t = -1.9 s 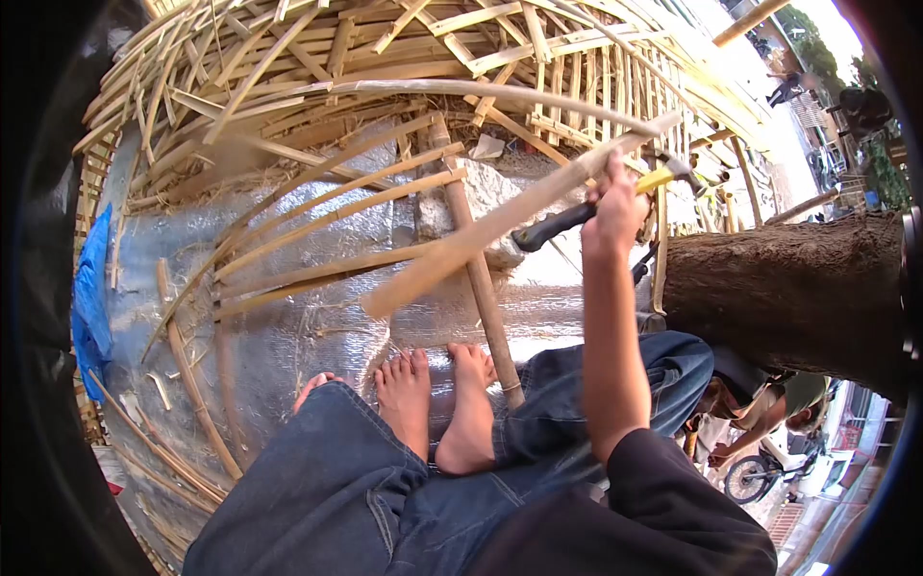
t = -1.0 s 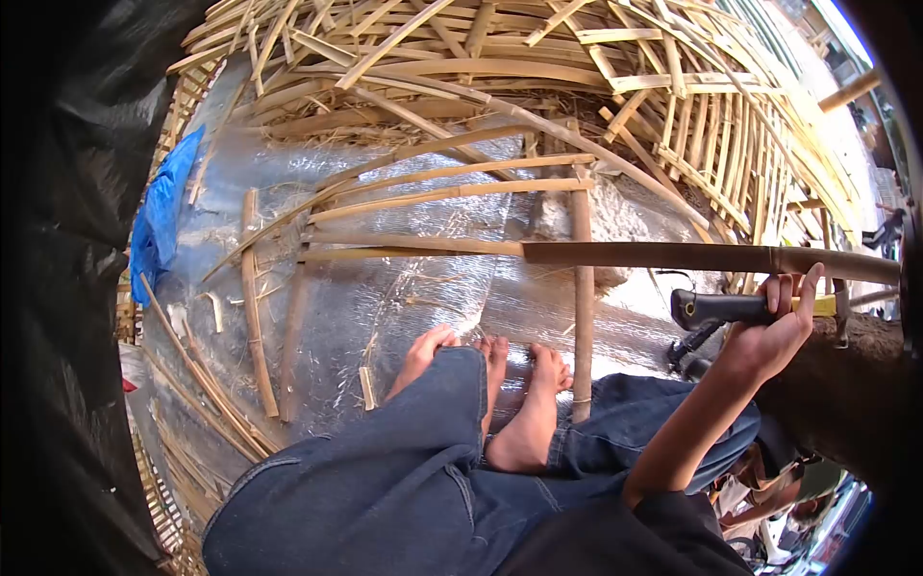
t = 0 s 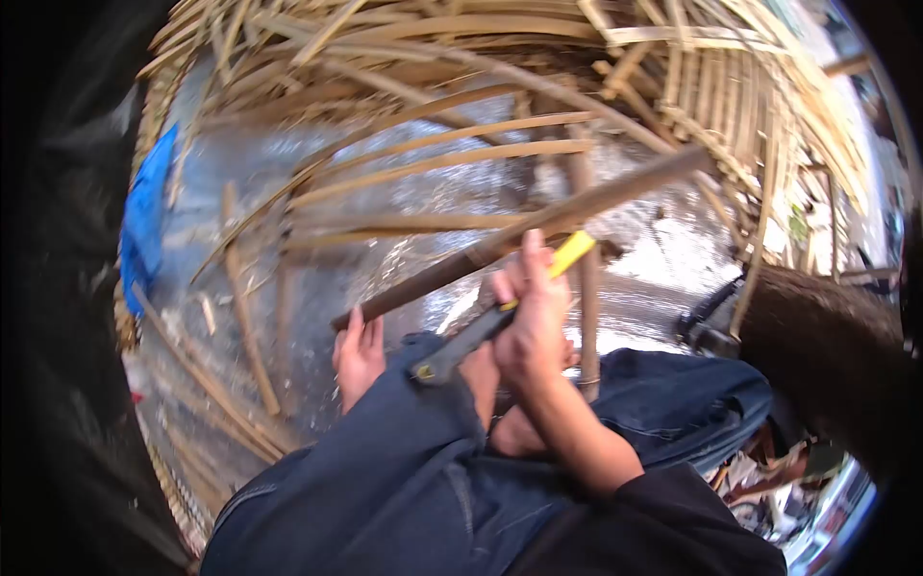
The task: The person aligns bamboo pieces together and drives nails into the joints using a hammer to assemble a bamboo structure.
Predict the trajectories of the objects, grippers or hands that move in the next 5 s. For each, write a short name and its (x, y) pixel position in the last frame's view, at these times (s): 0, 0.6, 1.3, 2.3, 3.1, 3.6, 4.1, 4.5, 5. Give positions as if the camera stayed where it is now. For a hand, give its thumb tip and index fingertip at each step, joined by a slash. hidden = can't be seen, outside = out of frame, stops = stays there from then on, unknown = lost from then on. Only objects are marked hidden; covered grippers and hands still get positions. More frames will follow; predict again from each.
yellow-handled claw hammer: (522, 294) (449, 329) (482, 312) (664, 281) (626, 267) (664, 231) (674, 213) (656, 163) (674, 261)
brown split bamboo slat: (512, 239) (417, 271) (434, 254) (426, 260) (436, 264) (459, 249) (453, 263) (450, 273) (454, 279)
ladder-like bamboo frame: (433, 216) (433, 216) (433, 216) (433, 216) (451, 206) (482, 185) (489, 207) stops
pale rough stone block: (606, 202) (606, 202) (606, 202) (606, 202) (606, 202) (606, 202) (606, 202) (596, 188) (572, 217)
left hand: (355, 311)/(354, 314) (294, 262)/(298, 258) (300, 264)/(306, 262) (302, 275)/(297, 279) (273, 278)/(272, 293) (275, 279)/(279, 293) (281, 295)/(280, 310) (266, 303)/(264, 320) (279, 294)/(276, 305)
right hand: (538, 232)/(544, 256) (440, 284)/(459, 301) (470, 276)/(474, 292) (634, 267)/(652, 285) (593, 257)/(607, 272) (626, 227)/(644, 238) (654, 189)/(661, 212) (637, 148)/(631, 155) (639, 250)/(650, 265)

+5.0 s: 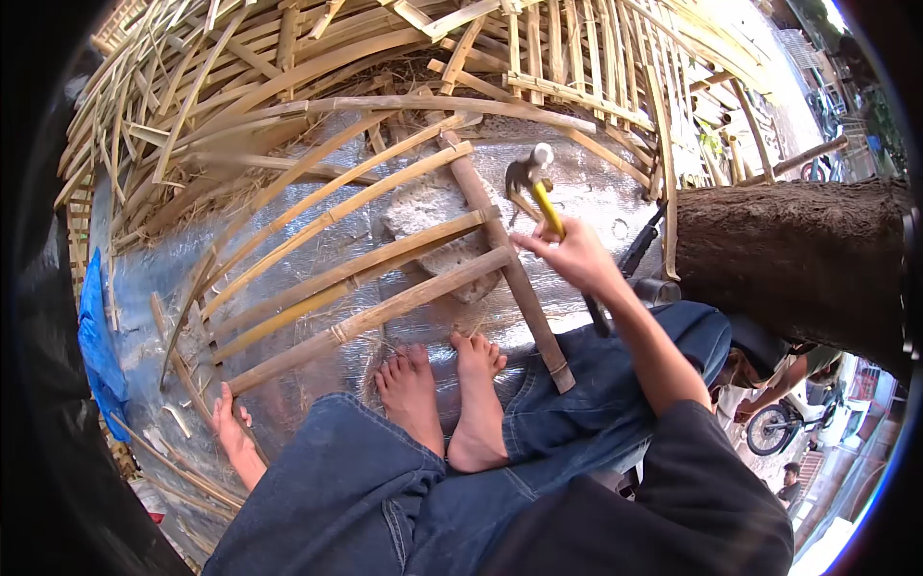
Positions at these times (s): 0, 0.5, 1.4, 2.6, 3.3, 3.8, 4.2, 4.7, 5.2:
brown split bamboo slat: (369, 318) (340, 312) (357, 300) (364, 296) (378, 293) (386, 292) stops
ladder-like bamboo frame: (346, 268) (306, 266) (344, 250) (347, 247) (343, 244) stops
left hand: (222, 385)/(224, 395) (230, 372)/(225, 397) (233, 368)/(234, 374) (304, 307)/(321, 325) (465, 272)/(469, 258) (477, 239)/(474, 231) (477, 237)/(478, 227) (483, 236)/(485, 226) (484, 238)/(487, 228)
right hand: (514, 237)/(538, 245) (509, 238)/(535, 250) (500, 237)/(521, 251) (497, 237)/(527, 255) (497, 239)/(529, 261) (497, 239)/(529, 261) (495, 239)/(526, 260) (495, 240)/(525, 256) (519, 222)/(540, 248)

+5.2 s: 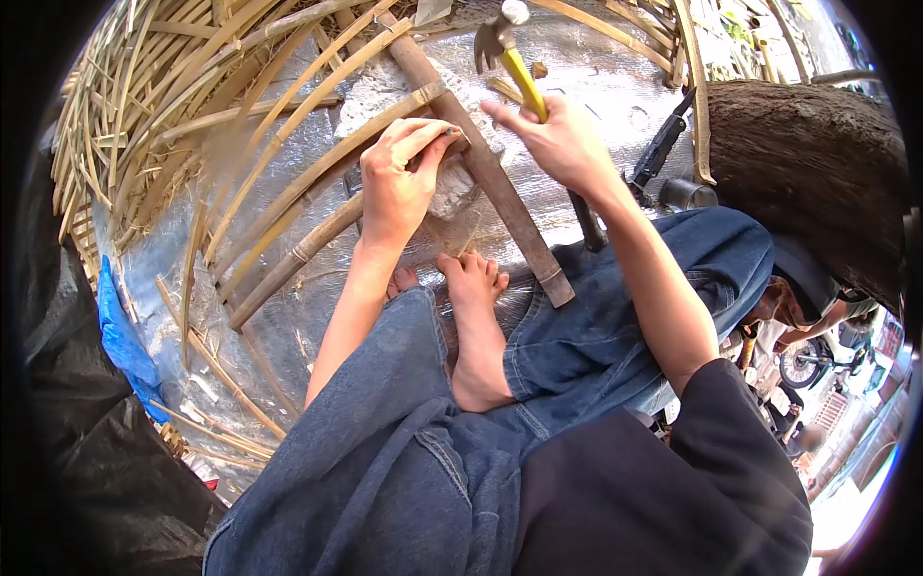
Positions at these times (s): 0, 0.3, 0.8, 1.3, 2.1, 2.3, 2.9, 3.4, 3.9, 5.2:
yellow-handled claw hammer: (545, 118) (553, 154) (586, 206) (534, 185) (529, 186) (531, 179) (537, 176) (537, 173) (539, 173) (532, 179)
brown split bamboo slat: (337, 225) (329, 230) stops
right hand: (487, 111)/(526, 142) (525, 149)/(527, 150) (559, 198)/(561, 200) (511, 187)/(526, 182) (511, 189)/(526, 185) (510, 189)/(525, 184) (517, 187)/(534, 186) stops

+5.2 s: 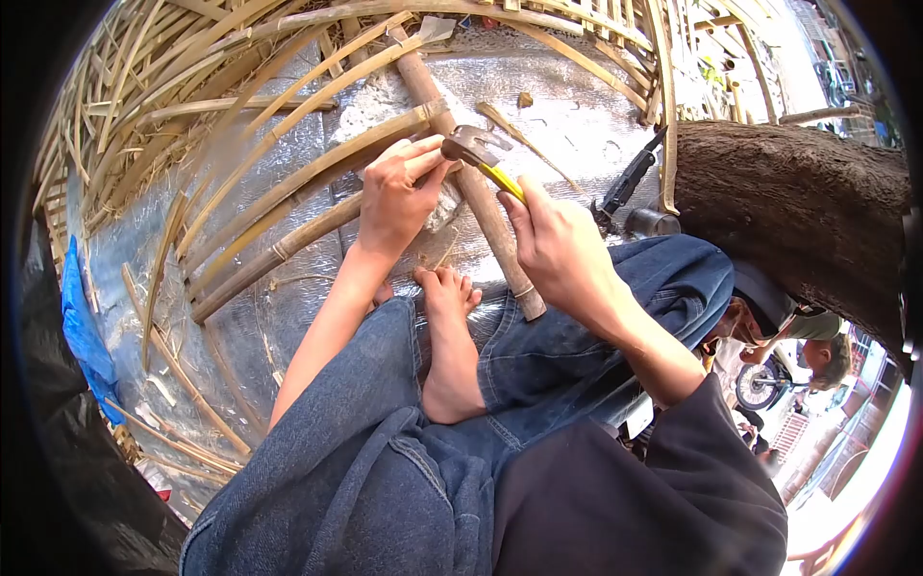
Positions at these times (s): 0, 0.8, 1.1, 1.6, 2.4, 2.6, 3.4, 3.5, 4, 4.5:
yellow-handled claw hammer: (524, 197) (532, 195) (533, 189) (519, 194) (534, 193) (521, 191) (531, 182) (544, 169) (547, 183) (531, 166)
left hand: (450, 162)/(449, 151) (433, 174)/(431, 153) (404, 180)/(402, 169) (406, 180)/(399, 169) (406, 178)/(364, 182) (407, 175)/(362, 188) (407, 174)/(362, 197) stops
right hand: (510, 205)/(523, 203) (518, 203)/(525, 209) (518, 200)/(525, 201) (507, 203)/(518, 200) (511, 204)/(527, 200) (509, 201)/(525, 196) (518, 190)/(535, 190) (518, 183)/(534, 181) (515, 194)/(531, 195) (509, 167)/(522, 172)

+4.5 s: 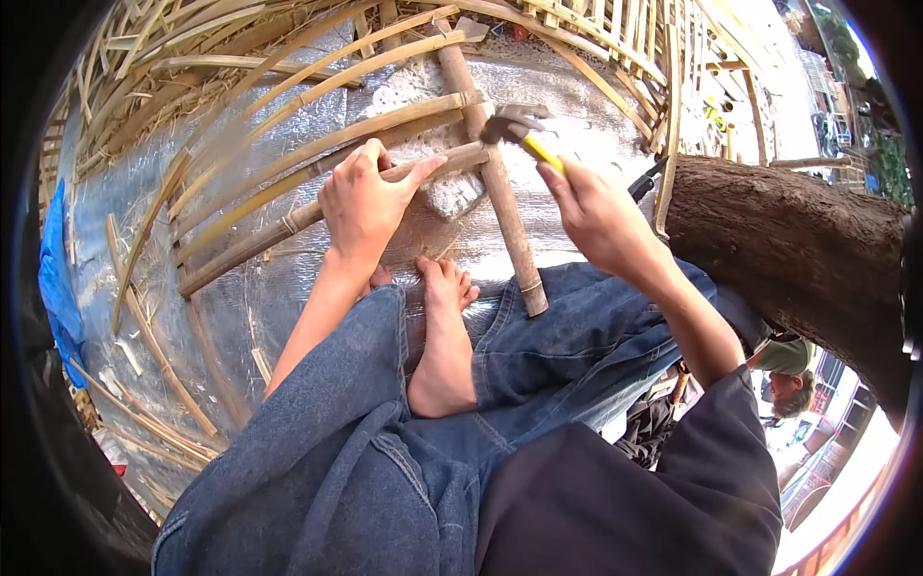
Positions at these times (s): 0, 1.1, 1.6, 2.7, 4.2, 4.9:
yellow-handled claw hammer: (562, 170) (577, 154) (558, 172) (548, 169) (506, 147) (538, 143)
right hand: (546, 167)/(551, 175) (554, 162)/(560, 170) (542, 175)/(557, 190) (527, 169)/(546, 176) (484, 153)/(500, 148) (506, 143)/(510, 143)

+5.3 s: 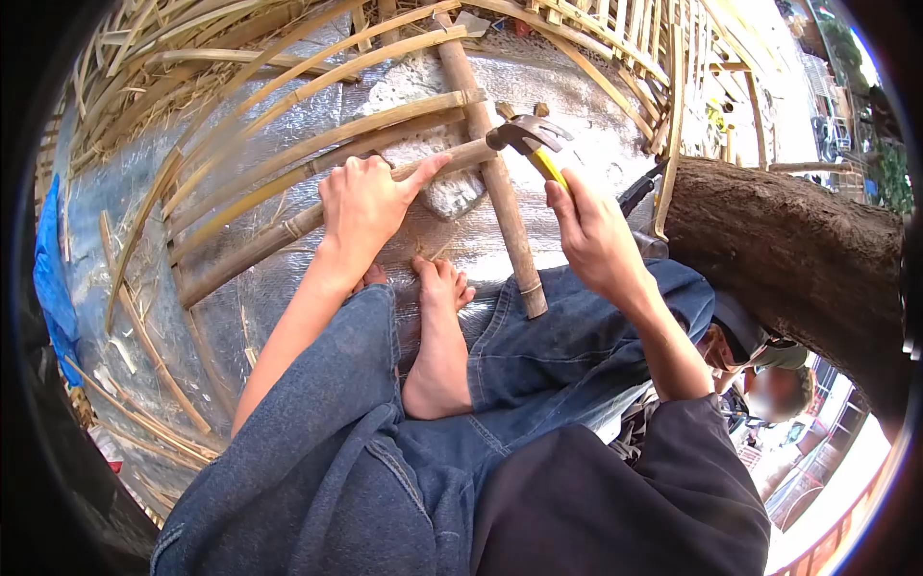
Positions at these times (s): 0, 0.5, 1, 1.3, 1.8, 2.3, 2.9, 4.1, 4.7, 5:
yellow-handled claw hammer: (562, 184) (558, 179) (555, 185) (555, 189) (552, 189) (551, 188) (560, 182) (556, 185) (576, 140) (576, 118)
brown split bamboo slat: (325, 215) (321, 214) (315, 216) (316, 219) (297, 216) (304, 216) (311, 201) stops
right hand: (556, 184)/(558, 190) (550, 185)/(551, 187) (551, 185)/(547, 211) (551, 187)/(545, 214) (548, 189)/(543, 215) (545, 188)/(540, 214) (557, 182)/(548, 206) (549, 187)/(553, 195) (562, 150)/(559, 167) (561, 126)/(568, 155)

